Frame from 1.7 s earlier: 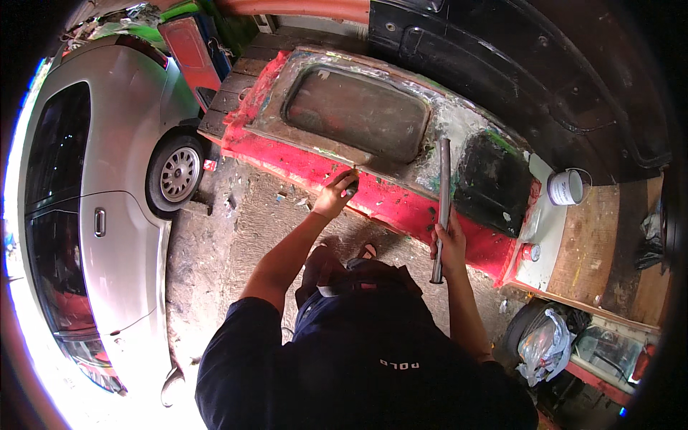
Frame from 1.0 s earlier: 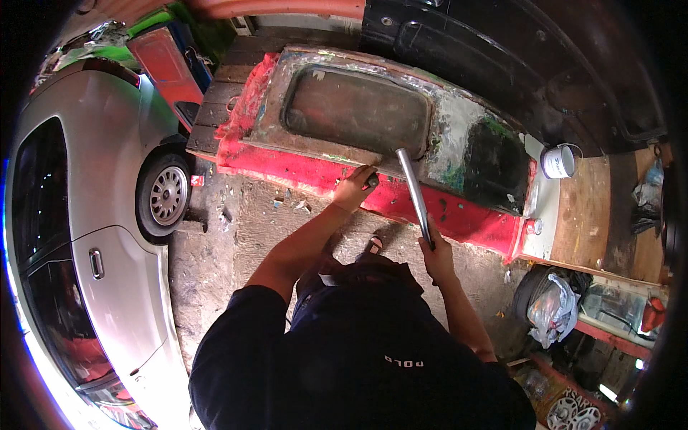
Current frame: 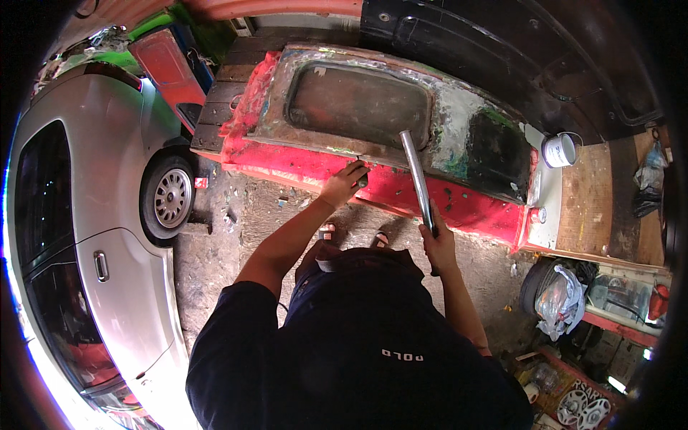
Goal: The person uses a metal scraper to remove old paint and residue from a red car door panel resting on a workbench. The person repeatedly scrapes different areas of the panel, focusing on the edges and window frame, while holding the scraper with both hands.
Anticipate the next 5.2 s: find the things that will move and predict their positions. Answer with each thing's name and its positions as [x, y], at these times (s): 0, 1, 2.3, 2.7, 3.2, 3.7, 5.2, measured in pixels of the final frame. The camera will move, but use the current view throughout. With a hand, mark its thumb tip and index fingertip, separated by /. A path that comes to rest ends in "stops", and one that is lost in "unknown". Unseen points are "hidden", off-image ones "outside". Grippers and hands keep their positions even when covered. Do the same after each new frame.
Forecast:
long metal bar with black grip: [424, 199] [416, 197] [407, 186] [402, 173] [395, 143] [398, 148] [411, 141]
scraper with black and yellow handle: [362, 176] [352, 176] [341, 124] [347, 125] [353, 125] [350, 133] [352, 133]
left hand: [365, 185]/[367, 169] [355, 182]/[356, 168] [350, 134]/[346, 121] [355, 134]/[353, 120] [360, 136]/[355, 124] [358, 144]/[352, 132] [356, 145]/[354, 134]
right hand: [422, 229]/[432, 202] [418, 228]/[425, 201] [402, 212]/[416, 188] [396, 200]/[410, 176] [391, 168]/[405, 141] [400, 167]/[408, 141] [405, 169]/[415, 143]

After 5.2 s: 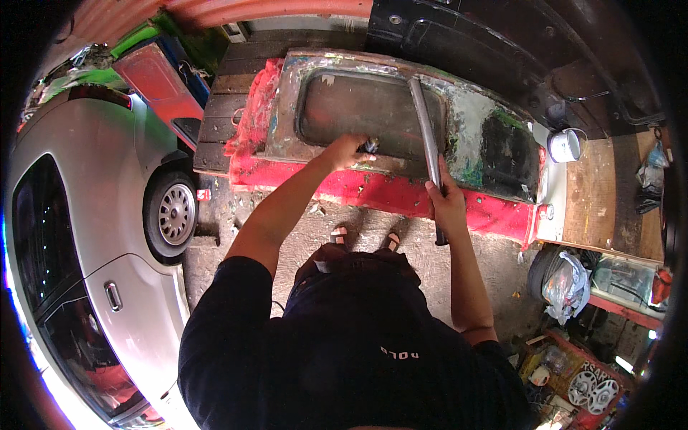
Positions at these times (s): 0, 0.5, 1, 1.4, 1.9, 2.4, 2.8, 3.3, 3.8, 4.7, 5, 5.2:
long metal bar with black grip: [432, 159] [431, 168] [423, 164] [411, 185] [417, 190] [416, 189] [392, 187] [429, 186] [427, 183] [426, 174] [422, 181] [422, 184]
scraper with black and yellow handle: [368, 147] [358, 145] [354, 148] [352, 159] [351, 149] [351, 151] [358, 152] [358, 146] [360, 154] [345, 150] [350, 155] [355, 153]
left hand: [374, 161]/[370, 148] [366, 158]/[360, 141] [364, 160]/[357, 143] [363, 168]/[357, 151] [361, 161]/[354, 144] [361, 162]/[355, 145] [363, 167]/[357, 152] [368, 157]/[359, 143] [371, 163]/[364, 145] [358, 159]/[346, 144] [361, 162]/[352, 145] [364, 162]/[357, 144]
right hand: [428, 187]/[437, 160] [426, 194]/[438, 166] [421, 196]/[433, 166] [413, 217]/[422, 189] [416, 217]/[428, 186] [414, 218]/[427, 189] [399, 215]/[402, 184] [424, 210]/[439, 183] [425, 211]/[434, 183] [429, 204]/[434, 174] [424, 206]/[431, 177] [422, 210]/[428, 182]

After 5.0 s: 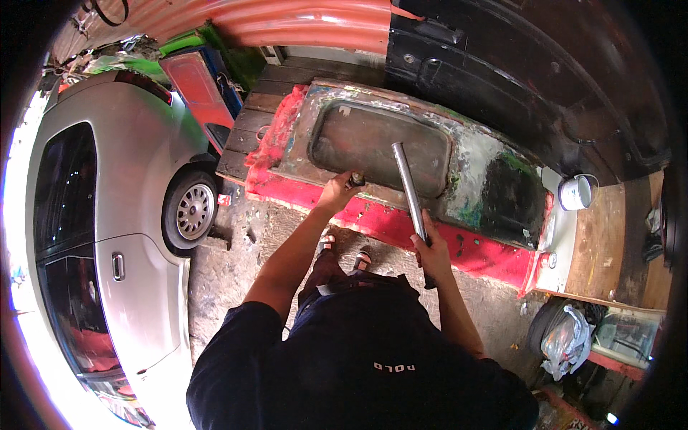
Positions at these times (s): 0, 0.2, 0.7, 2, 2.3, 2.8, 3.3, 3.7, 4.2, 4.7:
long metal bar with black grip: [416, 213] [416, 216] [419, 211] [429, 211] [433, 214] stops
scraper with black and yellow handle: [355, 181] [360, 180] [373, 170] [385, 177] [393, 181] [395, 183] [395, 183] [389, 180] stops
left hand: [364, 188]/[358, 172] [367, 189]/[363, 172] [376, 182]/[373, 167] [388, 187]/[390, 174] [394, 191]/[400, 176] [394, 194]/[399, 181] [393, 194]/[394, 182] [389, 191]/[393, 174] stops
right hand: [415, 237]/[426, 210] [413, 240]/[423, 215] [415, 238]/[427, 212] [424, 234]/[436, 210] [428, 237]/[441, 213] [430, 237]/[443, 214] [429, 242]/[442, 218] [432, 241]/[444, 219] [433, 241]/[446, 219] [430, 237]/[442, 214]

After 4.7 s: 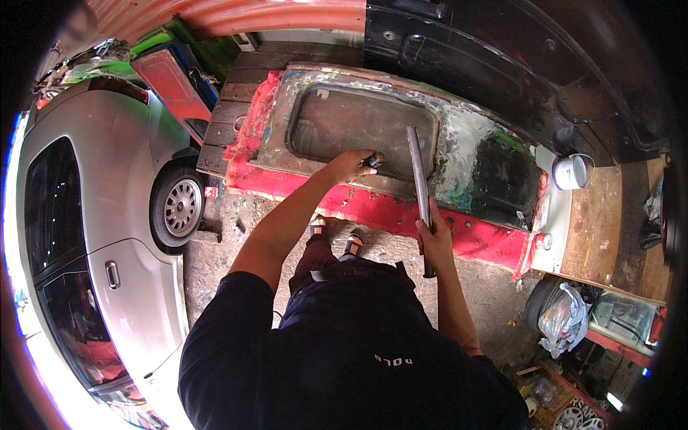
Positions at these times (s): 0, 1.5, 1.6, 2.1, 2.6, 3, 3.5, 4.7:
long metal bar with black grip: [424, 200] [431, 195] [428, 194] [421, 193] [425, 182] [400, 195] [427, 182] [413, 176]
scraper with black and yellow handle: [373, 160] [366, 161] [367, 161] [365, 159] [364, 159] [363, 169] [360, 157] [354, 160]
left hand: [375, 173]/[377, 156] [371, 173]/[371, 156] [372, 174]/[372, 156] [370, 173]/[370, 155] [369, 172]/[370, 156] [370, 180]/[367, 162] [365, 169]/[364, 153] [362, 171]/[357, 156]
right hand: [418, 224]/[430, 199] [424, 219]/[438, 193] [424, 217]/[438, 191] [417, 218]/[429, 195] [420, 208]/[430, 186] [402, 219]/[408, 192] [423, 207]/[435, 180] [409, 206]/[420, 177]

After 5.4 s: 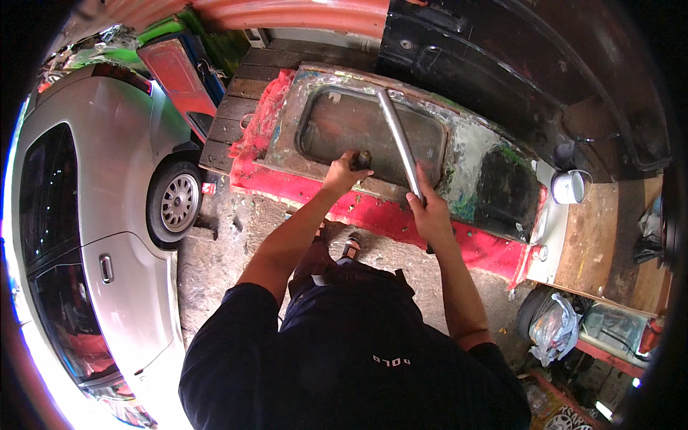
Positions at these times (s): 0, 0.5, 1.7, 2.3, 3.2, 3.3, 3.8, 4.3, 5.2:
long metal bar with black grip: [410, 166] [429, 183] [431, 208] [433, 203] [433, 211] [431, 209] [412, 215] [433, 211] [439, 226]
scraper with black and yellow handle: [359, 161] [358, 161] [375, 170] [378, 174] [382, 174] [381, 173] [381, 173] [376, 165] [397, 199]
left hand: [371, 174]/[358, 154] [365, 172]/[359, 157] [379, 182]/[381, 164] [381, 186]/[384, 168] [382, 186]/[388, 172] [383, 186]/[388, 170] [381, 187]/[385, 167] [380, 179]/[381, 165] [397, 203]/[401, 192]
right hand: [408, 199]/[416, 169] [425, 207]/[436, 182] [426, 230]/[438, 205] [425, 230]/[436, 205] [427, 233]/[441, 208] [426, 232]/[439, 207] [414, 237]/[423, 212] [427, 233]/[440, 209] [434, 246]/[447, 222]

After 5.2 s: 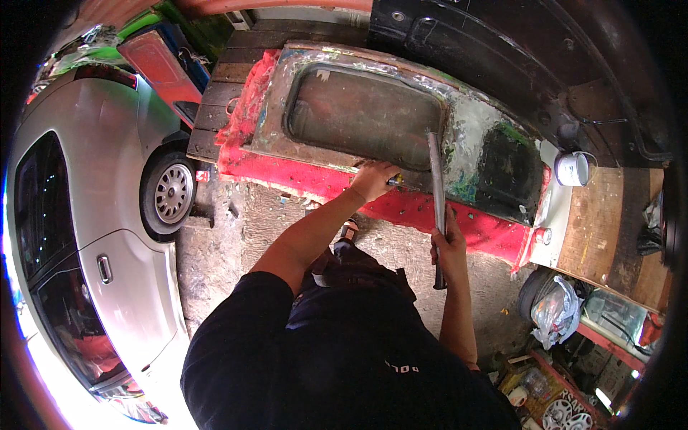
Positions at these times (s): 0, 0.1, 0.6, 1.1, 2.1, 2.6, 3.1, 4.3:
long metal bar with black grip: [439, 209] [438, 208] [436, 209] [421, 218] [436, 220] [435, 217] [439, 210] [438, 206]
right hand: [434, 230]/[447, 205] [432, 230]/[446, 204] [431, 231]/[444, 205] [422, 242]/[438, 218] [429, 245]/[445, 221] [427, 240]/[443, 216] [430, 234]/[447, 210] [430, 230]/[446, 207]

